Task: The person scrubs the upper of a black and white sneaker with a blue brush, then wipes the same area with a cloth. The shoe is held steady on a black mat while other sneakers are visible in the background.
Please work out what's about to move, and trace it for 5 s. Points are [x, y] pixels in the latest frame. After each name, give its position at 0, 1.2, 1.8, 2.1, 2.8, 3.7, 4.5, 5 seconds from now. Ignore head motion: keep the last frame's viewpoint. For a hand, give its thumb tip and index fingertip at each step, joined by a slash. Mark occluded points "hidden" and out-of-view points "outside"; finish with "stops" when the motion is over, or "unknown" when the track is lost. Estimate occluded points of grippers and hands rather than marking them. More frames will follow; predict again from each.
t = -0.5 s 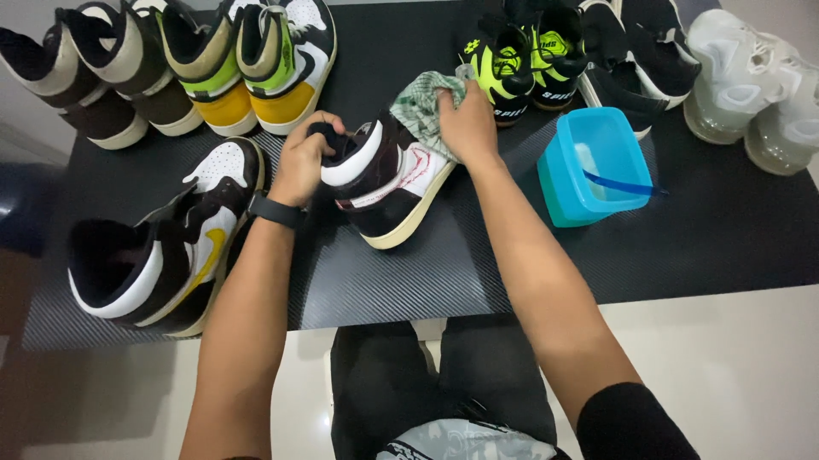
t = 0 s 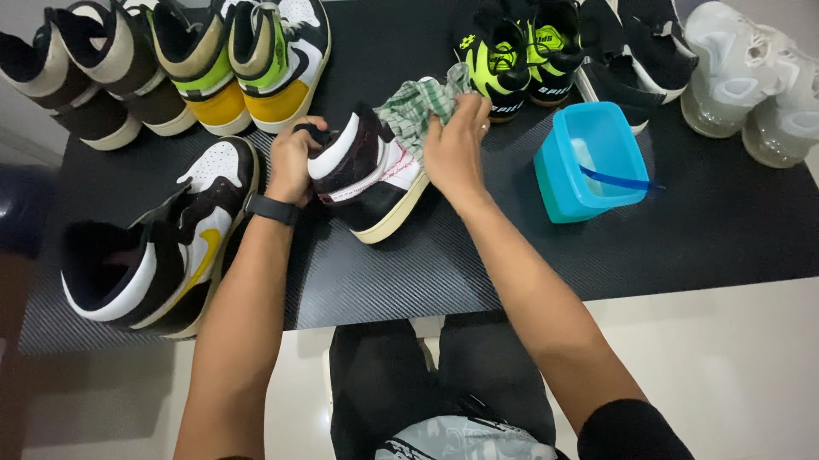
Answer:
green and white checked cloth: [417, 109] [362, 211] [417, 161] [382, 173] [417, 108] [399, 168] [414, 118] [420, 114]
black and white high-top sneaker with red-outlined swoosh: [375, 169] [393, 146] [385, 150] [404, 136] [393, 166] [368, 155] [375, 183] [376, 176]
left hand: [318, 146]/[333, 128] [322, 152]/[333, 128] [334, 152]/[346, 130] [336, 146]/[347, 133] [332, 152]/[345, 131] [322, 158]/[339, 135] [325, 157]/[346, 134] [319, 147]/[338, 130]
right hand: [443, 119]/[452, 104] [367, 228]/[352, 222] [410, 181]/[423, 136] [386, 189]/[352, 124] [425, 119]/[434, 97] [405, 180]/[401, 152] [415, 125]/[409, 102] [429, 120]/[447, 106]

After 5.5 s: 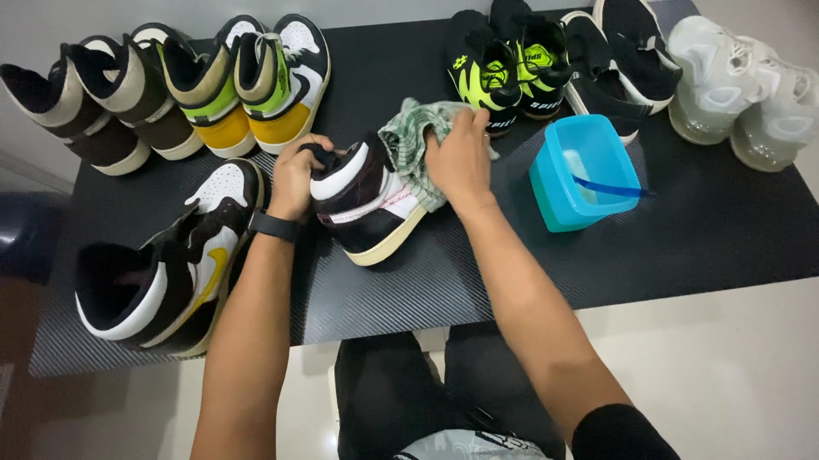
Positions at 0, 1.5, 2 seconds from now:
green and white checked cloth: [420, 141] [377, 187] [400, 123]
black and white high-top sneaker with red-outlined swoosh: [376, 192] [382, 169] [380, 185]
right hand: [431, 133]/[453, 124] [409, 184]/[419, 164] [409, 128]/[414, 121]

